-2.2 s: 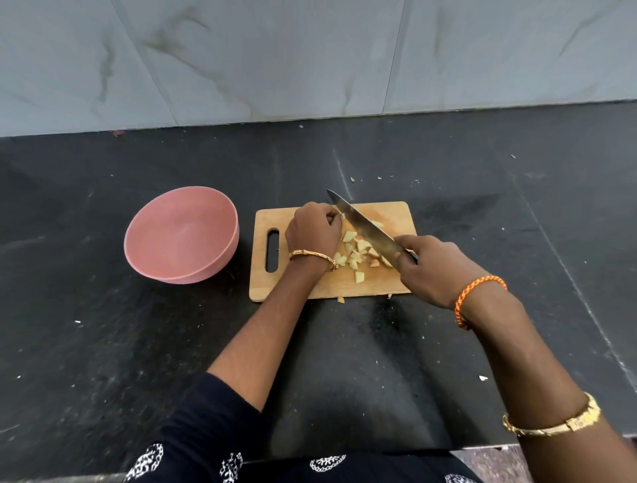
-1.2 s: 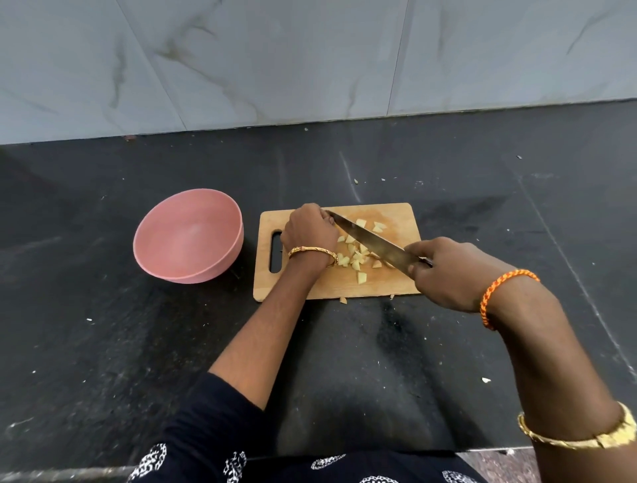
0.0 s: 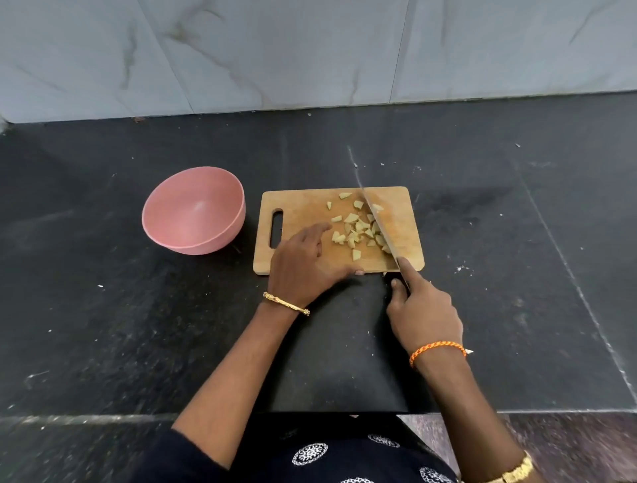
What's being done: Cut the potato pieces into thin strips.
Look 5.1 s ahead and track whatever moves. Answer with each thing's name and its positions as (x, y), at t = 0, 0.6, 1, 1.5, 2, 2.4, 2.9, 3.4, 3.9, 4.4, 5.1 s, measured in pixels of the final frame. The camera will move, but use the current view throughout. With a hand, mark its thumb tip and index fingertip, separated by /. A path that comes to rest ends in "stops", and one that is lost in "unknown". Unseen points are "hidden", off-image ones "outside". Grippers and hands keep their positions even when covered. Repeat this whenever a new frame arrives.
large kitchen knife with black handle: (388, 245) (367, 242) (406, 244) (369, 248) (395, 262) (365, 269) (319, 260) (341, 250) (357, 267) (363, 271) (401, 242)
pile of diced potato pieces: (356, 230) (344, 234) (345, 235) (341, 237) (339, 235) (337, 237) (305, 233) (299, 226) stops
potato chunk with skin: hidden hidden hidden hidden hidden (280, 239) (275, 258) (272, 259) (266, 241) (307, 228) (365, 209)
left hand: (365, 268)/(332, 223) (353, 269)/(306, 203) (374, 277)/(315, 202) (367, 256)/(311, 200) (358, 246)/(304, 196) (296, 207)/(292, 211) (296, 244)/(282, 225) (308, 270)/(277, 231) (302, 245)/(282, 224) (330, 218)/(329, 213) (378, 214)/(367, 199)
right hand: (397, 277)/(397, 249) (381, 274)/(376, 246) (416, 270)/(412, 244) (390, 273)/(378, 247) (404, 306)/(402, 275) (363, 300)/(369, 269) (313, 286)/(320, 260) (342, 272)/(344, 246) (361, 278)/(347, 267) (369, 279)/(352, 264) (401, 251)/(392, 244)

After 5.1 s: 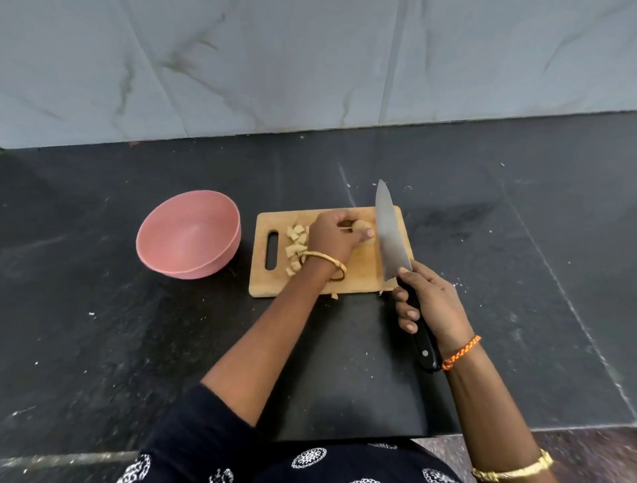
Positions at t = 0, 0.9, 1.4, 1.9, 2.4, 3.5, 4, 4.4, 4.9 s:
large kitchen knife with black handle: (397, 261) (383, 244) (386, 247) (375, 238) (397, 279) (382, 253) (397, 265) (388, 246) (382, 243)
potato chunk with skin: (360, 228) (356, 241) stops
left hand: (373, 234)/(361, 219) (362, 257)/(357, 229) (365, 255)/(354, 227) stops
right hand: (397, 270)/(388, 264) (391, 264)/(383, 269) (392, 256)/(396, 271) (379, 263)/(379, 266) (405, 299)/(408, 308) (383, 269)/(387, 274) (410, 280)/(409, 297) (395, 259)/(393, 275) (388, 252)/(389, 261)

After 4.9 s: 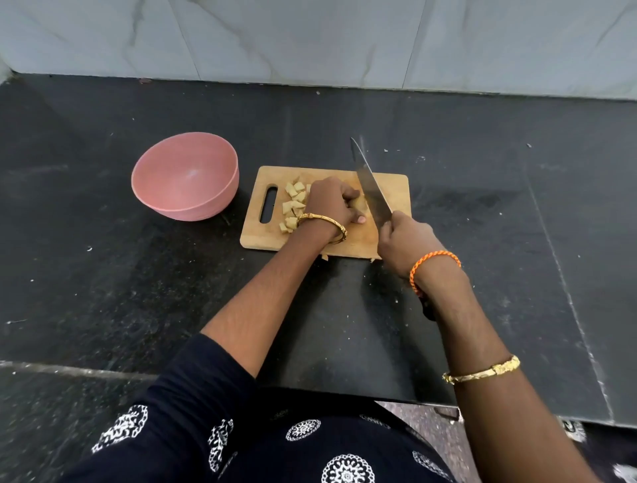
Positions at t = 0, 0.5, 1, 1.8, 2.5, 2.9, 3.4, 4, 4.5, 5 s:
large kitchen knife with black handle: (380, 209) (393, 254) (385, 219) (374, 229) (380, 220) (371, 208) (382, 250) (379, 232) (371, 208) (369, 212)
left hand: (367, 218)/(353, 190) (365, 219)/(353, 193) (367, 218)/(352, 193) (360, 216)/(353, 192) (366, 218)/(351, 193) (365, 218)/(352, 194) (355, 212)/(349, 193) stops
right hand: (385, 218)/(385, 229) (403, 269)/(401, 289) (391, 232)/(387, 251) (377, 246)/(380, 251) (387, 233)/(385, 254) (371, 222)/(372, 232) (388, 274)/(390, 288) (385, 246)/(384, 261) (380, 226)/(383, 240) (373, 231)/(378, 239)

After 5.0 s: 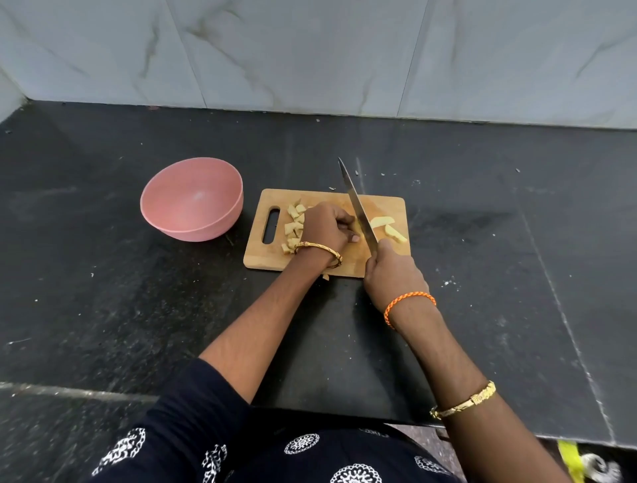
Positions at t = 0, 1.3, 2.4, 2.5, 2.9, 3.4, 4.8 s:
large kitchen knife with black handle: (368, 233) (383, 246) (370, 231) (370, 231) (376, 259) (396, 273) (369, 249)
left hand: (355, 235)/(349, 218) (361, 239)/(339, 210) (357, 237)/(339, 211) (357, 236)/(339, 212) (351, 235)/(343, 211) (371, 233)/(361, 215) (353, 238)/(350, 222)
right hand: (373, 252)/(377, 260) (398, 263)/(400, 286) (374, 245)/(376, 261) (374, 245)/(376, 260) (382, 274)/(385, 287) (410, 288)/(408, 311) (373, 272)/(376, 278)

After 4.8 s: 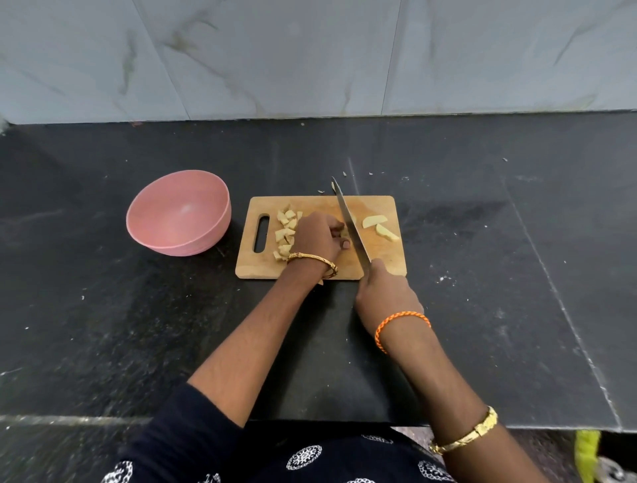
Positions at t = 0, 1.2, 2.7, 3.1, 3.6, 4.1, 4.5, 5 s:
large kitchen knife with black handle: (360, 251) (361, 254) (383, 267) (395, 284) (390, 252) (401, 238) stops
small stack of potato slices: hidden hidden hidden hidden (360, 242) (365, 242) (350, 228) (347, 234)
left hand: (344, 240)/(341, 224) (342, 243)/(335, 221) (365, 223)/(360, 224) (337, 203)/(336, 206) (344, 224)/(351, 215) (366, 242)/(372, 233) (351, 215)/(354, 217) (345, 227)/(354, 223)
right hand: (366, 273)/(370, 280) (366, 268)/(367, 275) (393, 298)/(404, 282) (410, 319)/(418, 302) (413, 291)/(415, 301) (412, 267)/(408, 283) (410, 270)/(403, 278) (412, 267)/(405, 277)

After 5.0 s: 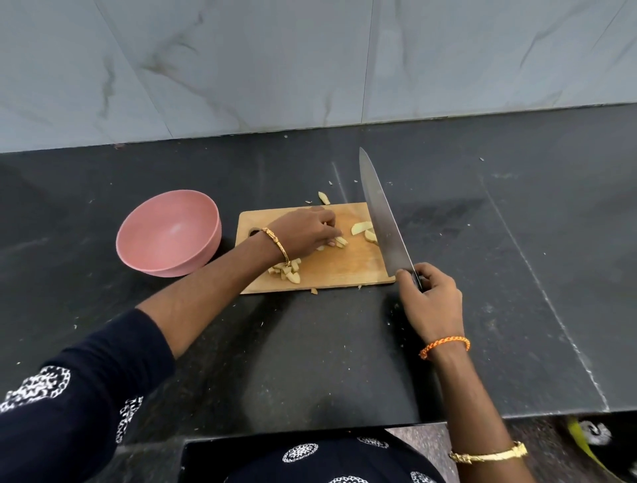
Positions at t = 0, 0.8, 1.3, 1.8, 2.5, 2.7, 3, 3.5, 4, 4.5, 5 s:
large kitchen knife with black handle: (391, 244) (370, 257) (367, 254) (360, 249) (355, 247) (354, 254) (369, 286) (350, 253) (359, 276) (348, 248) (341, 253)
small stack of potato slices: (337, 242) (337, 237) (336, 239) (341, 238) (334, 235) (333, 236) (332, 234) (332, 235) (331, 234) (332, 236) (326, 236)
left hand: (334, 236)/(342, 230) (337, 233)/(323, 233) (334, 237)/(329, 230) (330, 235)/(334, 228) (337, 237)/(335, 224) (337, 236)/(338, 228) (331, 236)/(334, 225) (328, 235)/(328, 225) (326, 229)/(328, 223) (325, 235)/(324, 228) (321, 233)/(323, 227)
right hand: (402, 271)/(396, 280) (382, 275)/(381, 283) (379, 270)/(380, 276) (370, 267)/(372, 274) (365, 263)/(368, 273) (360, 271)/(362, 272) (378, 308)/(379, 320) (354, 269)/(356, 278) (365, 294)/(366, 305) (356, 264)/(357, 279) (345, 267)/(349, 276)

